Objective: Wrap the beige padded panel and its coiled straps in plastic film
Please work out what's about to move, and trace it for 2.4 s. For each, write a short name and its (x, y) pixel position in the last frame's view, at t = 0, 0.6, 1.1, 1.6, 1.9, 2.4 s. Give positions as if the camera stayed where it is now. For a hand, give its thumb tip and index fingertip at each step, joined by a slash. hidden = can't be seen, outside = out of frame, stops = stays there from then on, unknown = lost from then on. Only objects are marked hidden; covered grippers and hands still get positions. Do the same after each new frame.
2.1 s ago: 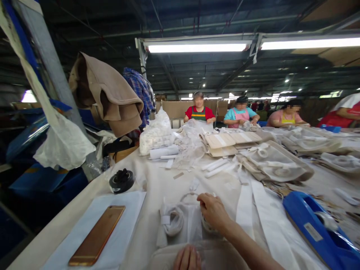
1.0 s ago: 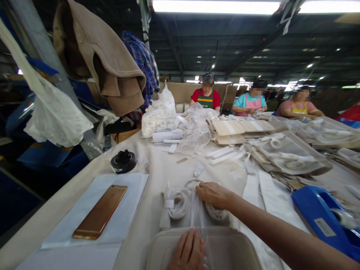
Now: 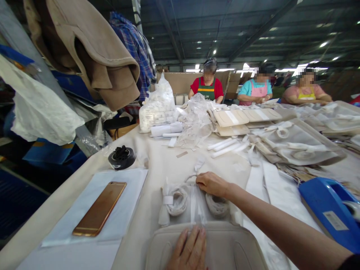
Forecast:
beige padded panel with coiled straps: (205, 251) outside outside outside stops
clear plastic film strip: (197, 205) (207, 250) (204, 241) (206, 250) (205, 257) (200, 242)
left hand: (206, 264)/(206, 239) outside/(211, 248) outside/(211, 265) outside outside outside
right hand: (200, 185)/(199, 189) (218, 259)/(206, 245) outside outside outside/(264, 263) outside/(250, 247)

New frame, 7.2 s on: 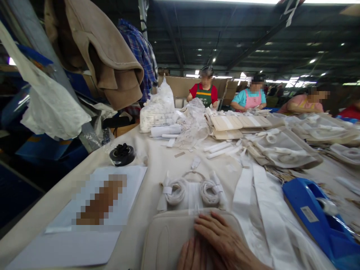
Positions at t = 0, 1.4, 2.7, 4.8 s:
beige padded panel with coiled straps: (194, 241) (194, 251) (198, 254) (203, 257)
clear plastic film strip: (195, 214) (202, 218) (198, 230) (197, 251)
left hand: (202, 262)/(202, 251) outside outside/(208, 267) (177, 243)/(198, 229)
right hand: (208, 245)/(193, 228) (212, 220)/(216, 229) (211, 234)/(198, 223) outside

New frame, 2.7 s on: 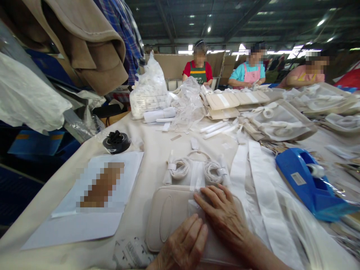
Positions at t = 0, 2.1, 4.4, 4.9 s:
clear plastic film strip: (196, 202) (195, 219) (193, 262) outside
left hand: (205, 251)/(205, 231) (177, 214)/(196, 202) (193, 258)/(197, 211) (192, 259)/(196, 208)
right hand: (207, 205)/(195, 197) (206, 236)/(195, 239) unknown

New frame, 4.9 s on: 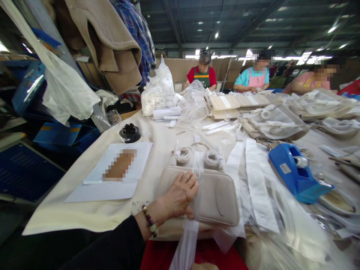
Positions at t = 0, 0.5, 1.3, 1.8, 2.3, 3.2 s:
beige padded panel with coiled straps: (197, 195) (197, 194) (199, 194) (199, 195) (198, 188) (199, 190)
clear plastic film strip: (190, 229) (189, 234) (196, 189) (198, 187) (198, 182) (200, 188)
left hand: (191, 220)/(197, 184) (191, 219)/(197, 184) (192, 209)/(199, 184) (192, 207)/(197, 189) (187, 185)/(195, 183) (193, 188)/(200, 174)

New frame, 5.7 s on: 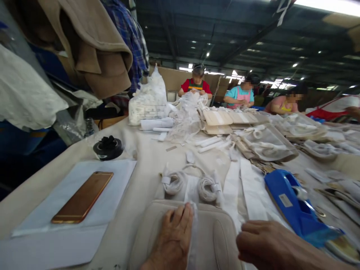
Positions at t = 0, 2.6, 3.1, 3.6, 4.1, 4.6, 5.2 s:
beige padded panel with coiled straps: (188, 238) hidden hidden (186, 238) (185, 230) (188, 224) (191, 247)
clear plastic film strip: (192, 229) hidden hidden (191, 226) (191, 205) (193, 208) (188, 246)
right hand: (230, 245)/(238, 260) outside (351, 263)/outside unknown

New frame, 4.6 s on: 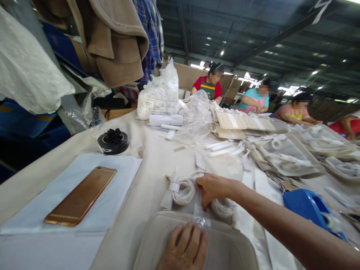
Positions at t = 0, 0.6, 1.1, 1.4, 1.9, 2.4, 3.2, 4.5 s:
beige padded panel with coiled straps: (197, 245) outside outside outside outside outside outside (248, 220)
clear plastic film strip: (202, 224) outside outside outside outside outside (218, 268) (249, 218)
left hand: (199, 245)/(205, 235) (184, 253)/(199, 251) outside outside outside outside (180, 254)/(160, 223) (220, 227)/(221, 207)
right hand: (205, 209)/(201, 192) (209, 238)/(198, 229) (211, 240)/(199, 228) (211, 240)/(200, 228) (212, 239)/(200, 228) (211, 240)/(200, 228) outside/(267, 255) (292, 227)/(284, 209)

